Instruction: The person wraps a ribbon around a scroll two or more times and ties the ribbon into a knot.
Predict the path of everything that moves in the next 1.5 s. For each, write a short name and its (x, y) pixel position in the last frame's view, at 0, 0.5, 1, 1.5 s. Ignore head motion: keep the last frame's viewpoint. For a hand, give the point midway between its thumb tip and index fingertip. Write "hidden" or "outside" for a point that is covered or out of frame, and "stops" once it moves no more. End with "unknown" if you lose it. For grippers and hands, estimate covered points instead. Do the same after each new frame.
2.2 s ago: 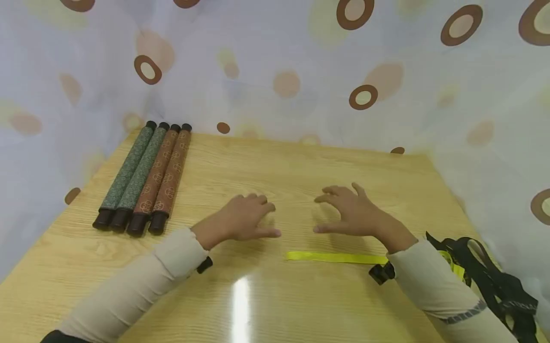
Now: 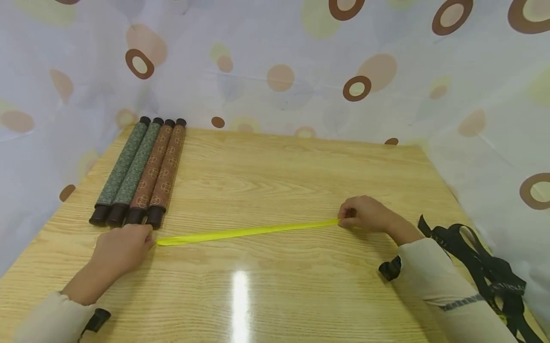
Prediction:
yellow ribbon: (292, 228) (284, 220) (275, 217) (277, 219)
left hand: (160, 241) (123, 239) (132, 196) (178, 167)
right hand: (343, 221) (352, 210) (353, 210) (357, 210)

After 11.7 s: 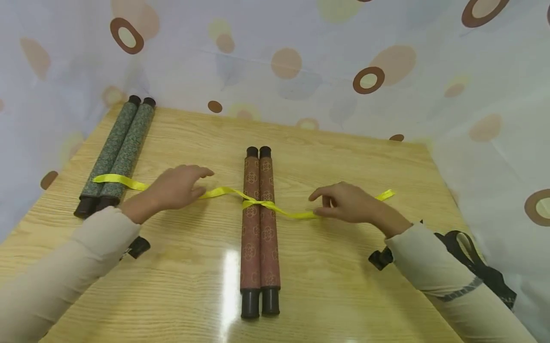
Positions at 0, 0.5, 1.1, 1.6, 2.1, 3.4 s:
yellow ribbon: (260, 203) (258, 203) (258, 203) (257, 203) (258, 204) (251, 194)
left hand: (215, 181) (221, 203) (217, 206) (213, 193) (231, 185) (242, 191)
right hand: (320, 203) (316, 216) (361, 205) (359, 201) (320, 144) (266, 175)

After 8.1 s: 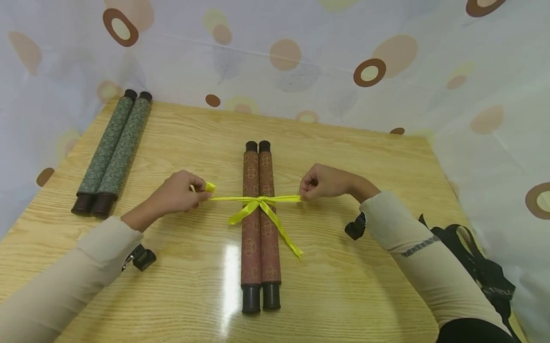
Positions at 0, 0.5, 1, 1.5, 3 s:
reddish-brown double-roll scroll: (260, 220) (260, 220) (260, 220) (260, 221) (323, 190)
left hand: (215, 197) (212, 199) (218, 185) (254, 231) (323, 193)
right hand: (311, 197) (313, 200) (309, 197) (285, 230) (341, 194)

